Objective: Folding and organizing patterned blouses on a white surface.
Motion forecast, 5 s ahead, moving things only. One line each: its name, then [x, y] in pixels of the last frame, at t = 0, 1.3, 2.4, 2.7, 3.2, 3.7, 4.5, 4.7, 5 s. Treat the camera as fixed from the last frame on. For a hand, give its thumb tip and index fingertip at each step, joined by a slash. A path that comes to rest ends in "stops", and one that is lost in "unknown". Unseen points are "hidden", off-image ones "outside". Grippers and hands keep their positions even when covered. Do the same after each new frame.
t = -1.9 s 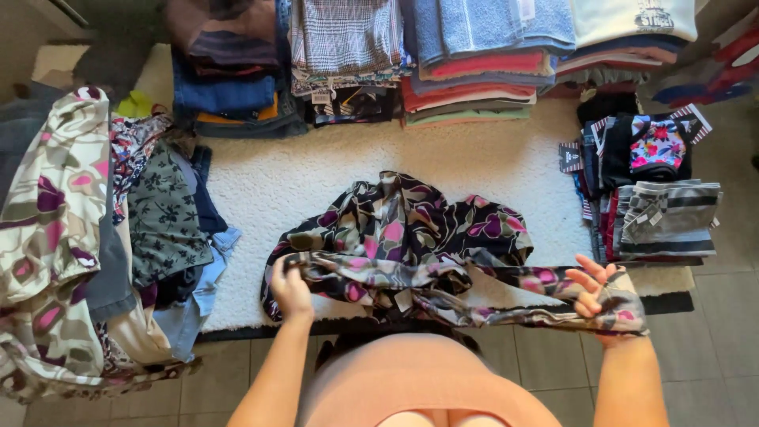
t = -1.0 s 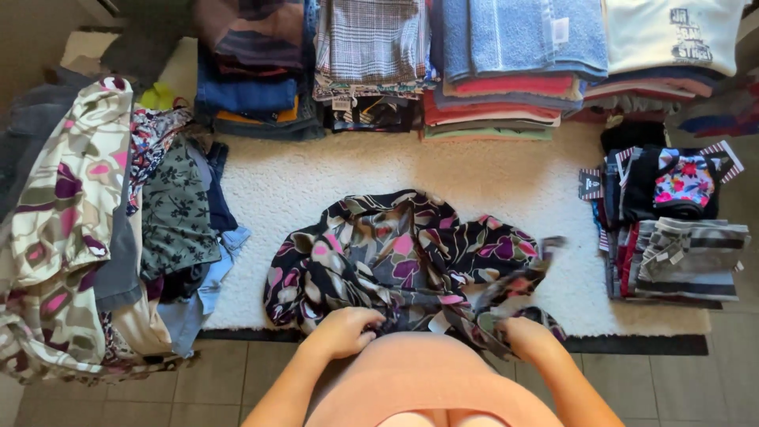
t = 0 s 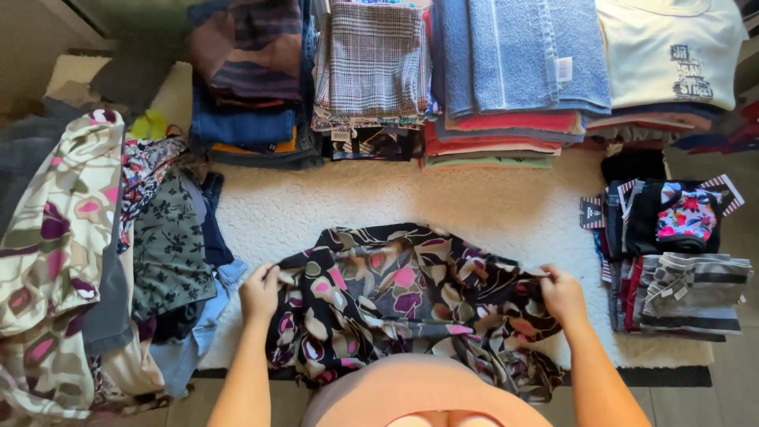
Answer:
black blouse with pink and olive floral print: [406, 297] outside [422, 258] [432, 271] [440, 264] [414, 255] [393, 230] [394, 233] [413, 241]
left hand: [276, 266]/[277, 265] [26, 364]/[48, 352] [324, 343]/[313, 335] [354, 333]/[355, 320] [366, 345]/[362, 323] [273, 254]/[260, 230] [243, 233]/[233, 233] [253, 247]/[241, 237] [259, 259]/[249, 253]
right hand: [544, 275]/[538, 269] outside [547, 357]/[563, 343] [546, 346]/[549, 324] [502, 327]/[508, 308] [404, 233]/[407, 233] [409, 153]/[414, 146] [397, 168]/[410, 149] [451, 248]/[452, 239]

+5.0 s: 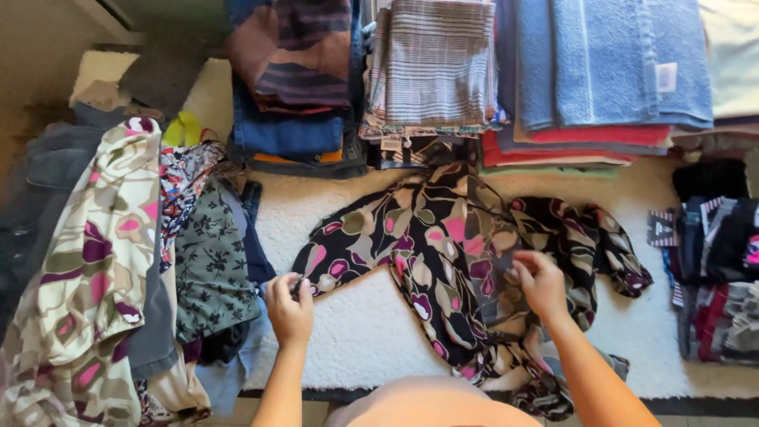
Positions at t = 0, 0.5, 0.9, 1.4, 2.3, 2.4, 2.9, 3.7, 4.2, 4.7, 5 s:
black blouse with pink and olive floral print: [474, 261] [490, 267] [485, 275] [462, 291] [485, 309] [486, 304] [479, 294] [494, 277] [481, 273] stops
left hand: [310, 280]/[300, 275] [425, 308]/[427, 306] [411, 319]/[416, 317] [365, 345]/[357, 338] [382, 317]/[373, 306] [399, 293]/[396, 282] [458, 219]/[462, 199] [451, 184]/[438, 182] [383, 216]/[364, 207] [294, 225]/[285, 225] [306, 236]/[290, 237]
right hand: [512, 265]/[513, 256] [518, 326]/[512, 319] [509, 340]/[505, 332] [462, 384]/[463, 372] [614, 278]/[621, 269] [607, 265]/[615, 247] [564, 241]/[564, 235] [632, 221]/[646, 215] [471, 285]/[465, 285] [445, 308]/[448, 306] [454, 337]/[461, 329]

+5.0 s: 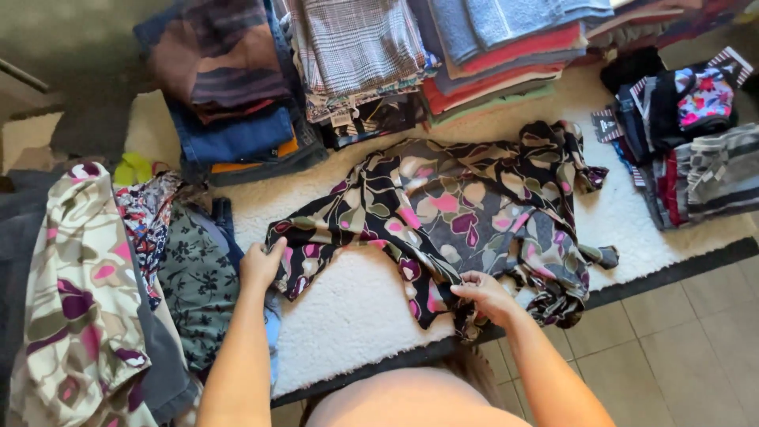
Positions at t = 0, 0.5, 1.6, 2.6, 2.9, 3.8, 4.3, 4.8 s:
left hand: [287, 241]/[271, 248] [256, 262]/[243, 256] [417, 169]/[410, 155] [390, 146]/[389, 147] [387, 175]/[375, 160] [398, 162]/[395, 162] [399, 130]/[396, 126] [404, 129]/[404, 131]
right hand: [453, 287]/[457, 279] [472, 287]/[473, 290] [506, 289]/[508, 283] [513, 302]/[523, 304] [478, 290]/[478, 286] [464, 292]/[467, 298] [478, 269]/[478, 273] [482, 276]/[490, 285]

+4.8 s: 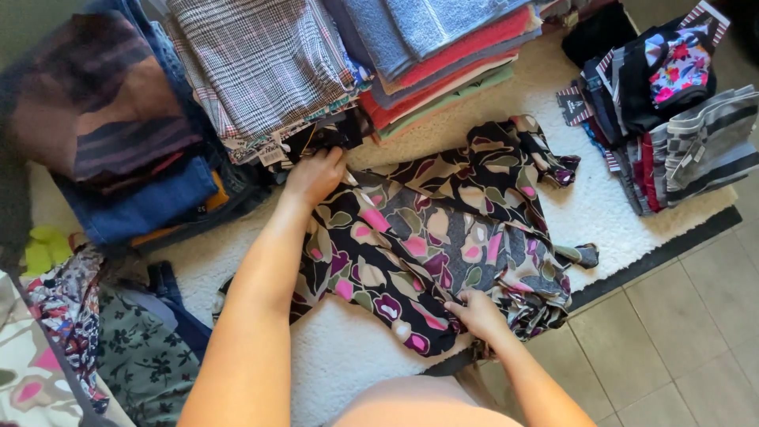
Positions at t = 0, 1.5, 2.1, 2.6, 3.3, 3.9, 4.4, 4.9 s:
black blouse with pink and olive floral print: [425, 249] [421, 246] [429, 255] [429, 267] [445, 246] [440, 238] [435, 224] [417, 233]
left hand: [336, 159]/[337, 160] [383, 326]/[378, 332] [364, 334]/[363, 342] [363, 360]/[358, 358] [434, 286]/[420, 280] [423, 163]/[415, 154] [372, 134]/[358, 131] [479, 240]/[473, 223]
right hand: [449, 306]/[459, 311] [485, 300]/[491, 302] [567, 306]/[561, 300] [659, 273]/[664, 266] [554, 201]/[573, 159] [649, 89]/[653, 85] [611, 104]/[618, 82] [567, 243]/[563, 224]

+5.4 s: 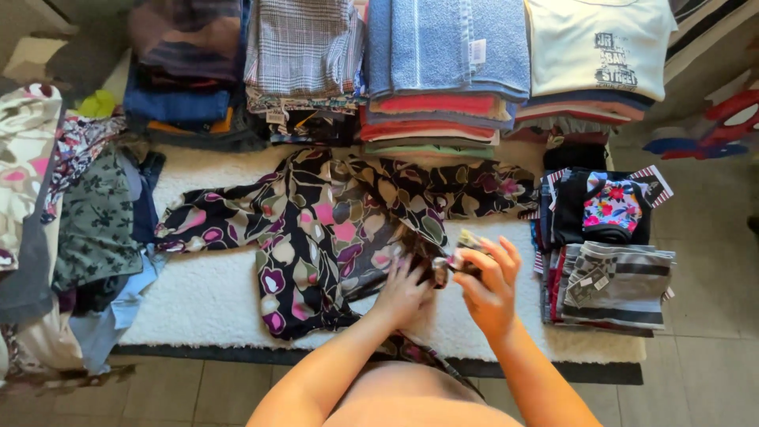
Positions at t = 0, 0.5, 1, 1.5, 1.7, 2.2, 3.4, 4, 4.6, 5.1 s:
black blouse with pink and olive floral print: [344, 237] [351, 241] [355, 245] [357, 241] [359, 241] [357, 242] [363, 248] [362, 243] [359, 242] [360, 237]
left hand: [424, 300]/[434, 279] [390, 339]/[393, 332] [368, 290]/[359, 273] [366, 278]/[363, 269] [378, 297]/[372, 281] [373, 272]/[370, 276] [338, 301]/[332, 293] [376, 194]/[366, 184] [368, 156]/[367, 165] [378, 168]/[373, 167]
right hand: [450, 275]/[454, 278] [441, 312]/[444, 295] [434, 296]/[440, 300] [424, 299]/[429, 289] [418, 295]/[429, 289] [422, 286]/[422, 281] [468, 350]/[470, 354] [458, 199]/[445, 175] [489, 185]/[492, 182] [471, 166]/[469, 164]

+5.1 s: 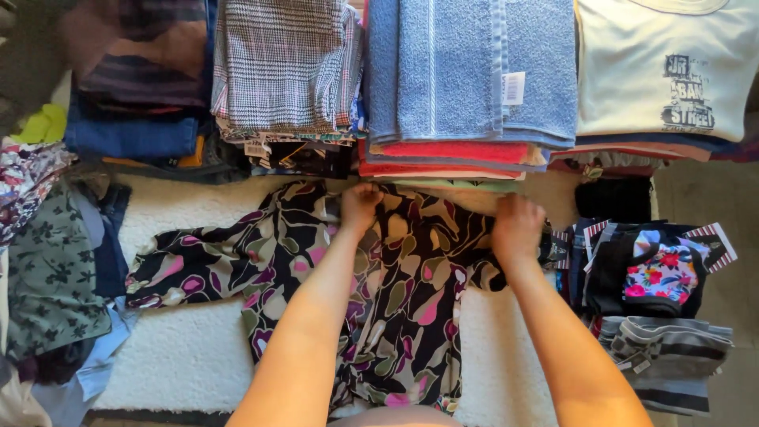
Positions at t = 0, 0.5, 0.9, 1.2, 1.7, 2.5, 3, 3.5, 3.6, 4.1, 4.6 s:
black blouse with pink and olive floral print: [362, 291] [356, 288] [353, 291] [353, 291] [359, 298] [363, 309] [368, 310] [365, 311] [365, 316] [369, 320] [348, 327]
left hand: [382, 192]/[376, 189] [369, 184]/[362, 186] [322, 225]/[320, 224] [260, 343]/[248, 340] [283, 371]/[286, 361] [287, 409]/[284, 386] [284, 392]/[293, 392] [278, 415]/[281, 411] [278, 418]/[280, 416] outside/[266, 418] [266, 270]/[259, 256]
right hand: [498, 210]/[495, 205] [407, 244]/[411, 205] [404, 268]/[400, 221] [457, 297]/[475, 271] [447, 373]/[447, 376] [483, 404]/[473, 375] [466, 397]/[466, 384] [481, 413]/[478, 393] [482, 418]/[479, 396] outside/[482, 414] [371, 288]/[365, 278]

